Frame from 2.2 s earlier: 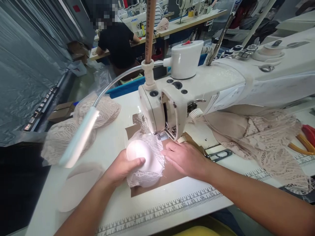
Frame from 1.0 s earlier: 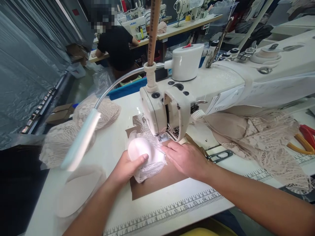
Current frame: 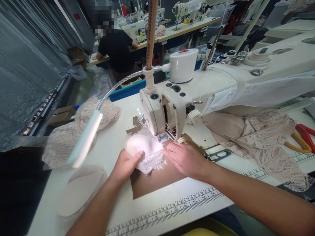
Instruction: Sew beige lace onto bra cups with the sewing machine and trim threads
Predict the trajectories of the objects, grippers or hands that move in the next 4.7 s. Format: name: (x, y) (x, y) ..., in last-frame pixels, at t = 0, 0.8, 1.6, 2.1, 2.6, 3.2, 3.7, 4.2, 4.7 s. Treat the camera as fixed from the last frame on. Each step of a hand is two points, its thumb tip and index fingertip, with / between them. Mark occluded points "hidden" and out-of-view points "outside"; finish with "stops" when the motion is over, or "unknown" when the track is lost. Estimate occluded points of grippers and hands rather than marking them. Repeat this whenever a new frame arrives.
beige lace bra cup: (145, 149) (142, 144) (141, 143) (139, 144) (138, 146) (138, 146) (137, 145) (136, 146) (133, 143)
left hand: (145, 151)/(146, 148) (136, 172)/(125, 181) (158, 156)/(162, 149) (160, 154)/(162, 145) (154, 157)/(158, 152) (159, 157)/(162, 152) (159, 153)/(162, 145) (158, 162)/(163, 154) (155, 153)/(159, 146)
right hand: (171, 155)/(165, 155) (172, 149)/(163, 145) (172, 155)/(163, 155) (170, 151)/(162, 149) (171, 153)/(161, 151) (169, 157)/(163, 157) (171, 154)/(163, 153) (170, 151)/(162, 148) (169, 151)/(160, 146)

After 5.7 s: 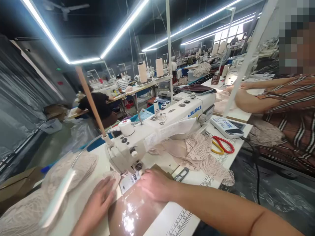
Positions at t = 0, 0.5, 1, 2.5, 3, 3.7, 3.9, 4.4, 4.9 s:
beige lace bra cup: (102, 191) (93, 198) stops
beige lace bra cup: hidden hidden outside (141, 220) (136, 214) (128, 211) (127, 211) (125, 209) (124, 209)

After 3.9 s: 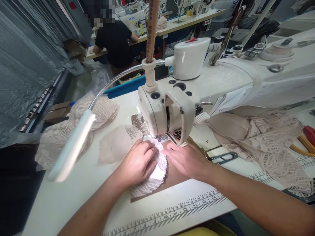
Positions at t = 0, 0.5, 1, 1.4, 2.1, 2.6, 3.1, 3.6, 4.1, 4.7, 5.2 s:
beige lace bra cup: (149, 167) (146, 164) (146, 164) (143, 160) (141, 153) (140, 150) (141, 148) (141, 148) (141, 147) (139, 146) (136, 144)
left hand: (156, 160)/(159, 152) (154, 158)/(164, 152) (154, 157)/(163, 148) (154, 155)/(163, 148) (154, 153)/(158, 143) (155, 157)/(162, 148) (157, 156)/(160, 146) (158, 157)/(162, 147) (158, 156)/(162, 147) (155, 152)/(160, 146) (153, 150)/(157, 143)
right hand: (171, 154)/(165, 156) (171, 153)/(163, 152) (170, 150)/(161, 147) (170, 150)/(162, 149) (169, 149)/(161, 148) (170, 153)/(161, 151) (170, 150)/(161, 145) (172, 157)/(164, 158) (172, 161)/(167, 162) (172, 151)/(162, 147) (170, 150)/(161, 147)

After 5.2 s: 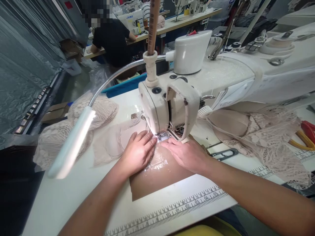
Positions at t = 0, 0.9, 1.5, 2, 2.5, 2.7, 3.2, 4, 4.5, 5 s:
beige lace bra cup: (137, 142) (149, 161) (145, 155) (144, 151) (136, 145) (133, 144) (124, 142) (151, 185) (155, 196) (153, 176)
black thread snips: (223, 155) (223, 155) (223, 155) (223, 155) (223, 155) (223, 155) (223, 155) (209, 151) (195, 167) (177, 159)
left hand: (154, 148)/(157, 141) (161, 161)/(164, 148) (158, 156)/(163, 147) (156, 154)/(160, 143) (148, 146)/(154, 139) (150, 146)/(153, 137) (142, 143)/(146, 139) (155, 164)/(151, 144) (156, 166)/(152, 166) (157, 150)/(159, 145)
right hand: (171, 147)/(162, 145) (171, 153)/(167, 154) (171, 159)/(173, 161) (171, 159)/(171, 160) (166, 153)/(162, 149) (165, 153)/(160, 147) (186, 156)/(177, 152) (227, 156)/(209, 150) (183, 167)/(187, 173) (174, 158)/(169, 158)

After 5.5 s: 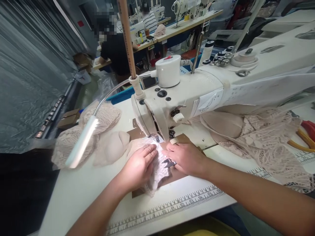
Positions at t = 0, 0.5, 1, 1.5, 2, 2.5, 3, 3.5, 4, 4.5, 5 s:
beige lace bra cup: (147, 164) (143, 156) (142, 155) (142, 153) (142, 152) (141, 149) (145, 188) (150, 196) (155, 193) (157, 192) (159, 185)
black thread snips: (172, 163) (169, 163) (168, 161) (171, 166) (166, 160) (165, 158) (169, 158) (168, 163) (171, 158) (168, 161) (171, 157)
left hand: (152, 162)/(160, 152) (146, 156)/(158, 146) (151, 154)/(156, 146) (153, 159)/(161, 150) (156, 160)/(159, 146) (155, 156)/(153, 141) (156, 190)/(154, 159) (156, 167)/(153, 167) (155, 166)/(160, 164) (160, 168)/(156, 175) (151, 163)/(149, 167)
right hand: (174, 159)/(164, 155) (173, 159)/(163, 154) (174, 156)/(162, 153) (173, 159)/(164, 157) (171, 156)/(161, 149) (168, 155)/(160, 147) (166, 157)/(155, 153) (161, 168)/(152, 154) (165, 162)/(157, 156) (160, 164)/(159, 165) (163, 157)/(168, 160)

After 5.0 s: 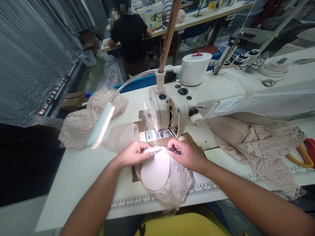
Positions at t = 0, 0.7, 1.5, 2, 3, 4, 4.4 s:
beige lace bra cup: (120, 138) (120, 138) (120, 138) (120, 138) (120, 138) (125, 161) (128, 174)
beige lace bra cup: (160, 174) (155, 159) (149, 149) (146, 144) (153, 184) (176, 197) (175, 196)
black thread snips: (175, 151) (171, 150) (169, 151) (169, 149) (177, 174) (183, 166) (153, 151)
left hand: (156, 154)/(152, 158) (162, 152)/(163, 142) (153, 145)/(157, 141) (153, 140)/(156, 133) (145, 186)/(151, 182) (134, 144)/(133, 146) (139, 155)/(140, 153)
right hand: (167, 151)/(171, 154) (172, 150)/(163, 142) (170, 150)/(162, 143) (167, 149)/(161, 143) (171, 174)/(170, 180) (180, 168)/(177, 173) (145, 155)/(153, 158)

